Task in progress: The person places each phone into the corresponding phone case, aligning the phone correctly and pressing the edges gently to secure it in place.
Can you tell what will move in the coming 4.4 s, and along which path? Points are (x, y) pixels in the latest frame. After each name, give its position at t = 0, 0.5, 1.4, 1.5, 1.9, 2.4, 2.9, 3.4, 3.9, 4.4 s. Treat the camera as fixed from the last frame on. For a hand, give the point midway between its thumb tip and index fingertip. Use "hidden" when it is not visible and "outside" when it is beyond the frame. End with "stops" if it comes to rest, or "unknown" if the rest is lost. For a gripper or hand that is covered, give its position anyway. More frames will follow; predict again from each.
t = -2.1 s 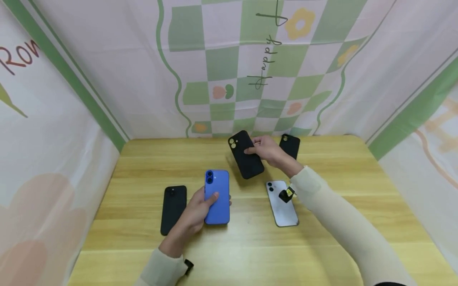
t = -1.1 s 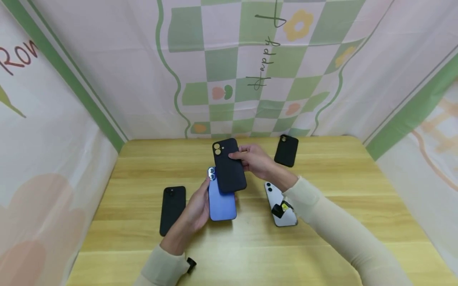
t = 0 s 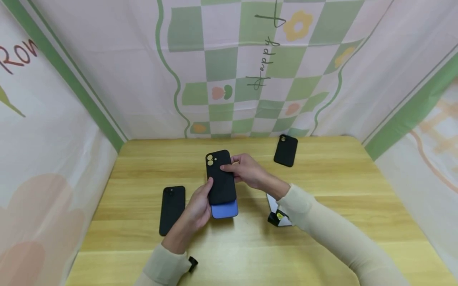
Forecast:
black phone case: (221, 177) (221, 182) (225, 188) (225, 189) (226, 195) stops
left hand: (226, 176) (226, 177) (231, 181) (231, 181) (232, 182) (234, 185) stops
right hand: (232, 169) (233, 172) (230, 164) (230, 164) (232, 167) (232, 168) (230, 171) (237, 171) (241, 173) (243, 173)

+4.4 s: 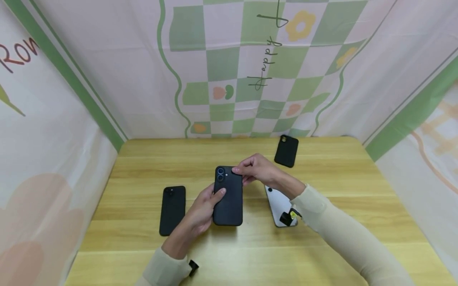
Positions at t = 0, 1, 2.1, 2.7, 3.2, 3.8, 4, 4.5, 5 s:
blue phone: (228, 196) (227, 194) (224, 183) (227, 200) (222, 191) (217, 186) stops
black phone case: (228, 196) (227, 194) (224, 183) (227, 200) (222, 191) (217, 186) stops
left hand: (237, 185) (231, 190) (228, 180) (231, 186) (223, 178) (217, 173) stops
right hand: (243, 174) (244, 178) (243, 189) (252, 202) (247, 192) (248, 185) (249, 185) stops

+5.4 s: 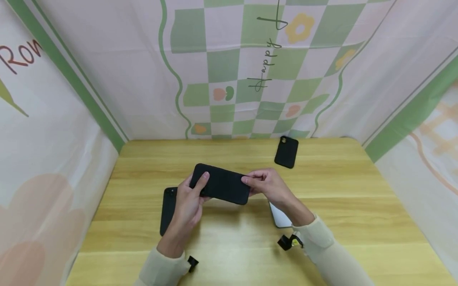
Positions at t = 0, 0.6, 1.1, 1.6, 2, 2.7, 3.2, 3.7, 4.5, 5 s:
blue phone: (220, 184) (217, 180) (217, 179) (216, 178) (219, 179) (218, 177) (219, 171) (219, 175) (225, 201) (222, 205)
black phone case: (220, 184) (217, 180) (217, 179) (216, 178) (219, 179) (218, 177) (219, 171) (219, 175) (225, 201) (222, 205)
left hand: (217, 171) (212, 169) (212, 170) (212, 170) (213, 170) (215, 169) (225, 174) (225, 177) (230, 197) (229, 201)
right hand: (251, 182) (250, 184) (245, 186) (244, 184) (245, 184) (244, 182) (244, 181) (247, 180) (241, 197) (238, 204)

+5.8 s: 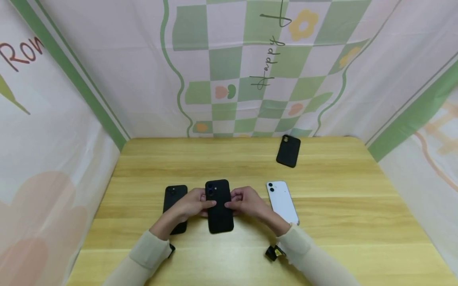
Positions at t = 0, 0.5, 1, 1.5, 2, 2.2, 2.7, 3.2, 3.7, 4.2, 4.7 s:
left hand: (226, 201) (220, 199) (222, 200) (220, 200) (220, 187) (232, 186) (265, 189) (293, 196) (297, 197) (298, 199) (287, 199)
right hand: (236, 205) (235, 204) (235, 206) (235, 204) (240, 196) (254, 178) (294, 149) (297, 146) (296, 147) stops

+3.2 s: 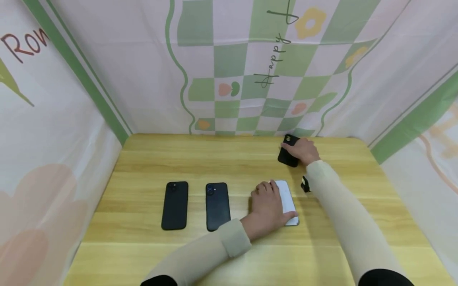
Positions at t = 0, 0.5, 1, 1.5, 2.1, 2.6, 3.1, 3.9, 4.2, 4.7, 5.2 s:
white phone: (283, 203) (283, 203) (282, 203) (275, 201) (271, 200) (273, 201) (274, 200) (270, 197) (268, 189) (254, 181) (243, 180)
black phone case: (290, 150) (289, 150) (290, 151) (290, 151) (290, 151) (290, 151) (291, 151) (291, 149) (292, 150) (289, 146) (278, 146)
left hand: (294, 196) (299, 197) (299, 199) (288, 199) (282, 206) (282, 205) (282, 203) (281, 190) (280, 184) (265, 174) (252, 170)
right hand: (300, 145) (299, 147) (297, 148) (297, 148) (297, 149) (297, 149) (298, 146) (301, 148) (302, 149) (302, 146) (285, 143)

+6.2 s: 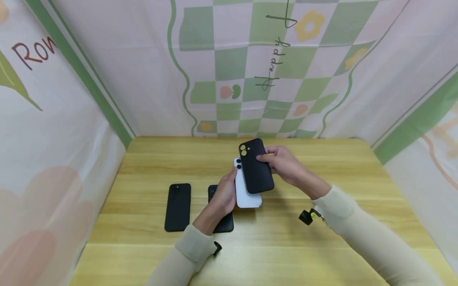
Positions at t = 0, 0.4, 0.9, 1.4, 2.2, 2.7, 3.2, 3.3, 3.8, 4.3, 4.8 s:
black phone case: (256, 166) (249, 169) (245, 175) (246, 176) (250, 183) (252, 187) stops
left hand: (251, 165) (247, 163) (251, 167) (251, 168) (257, 174) (259, 176) stops
right hand: (266, 159) (259, 163) (256, 168) (262, 161) (257, 159) (257, 161) (258, 162) (259, 162) (260, 163) (265, 164) (265, 165)

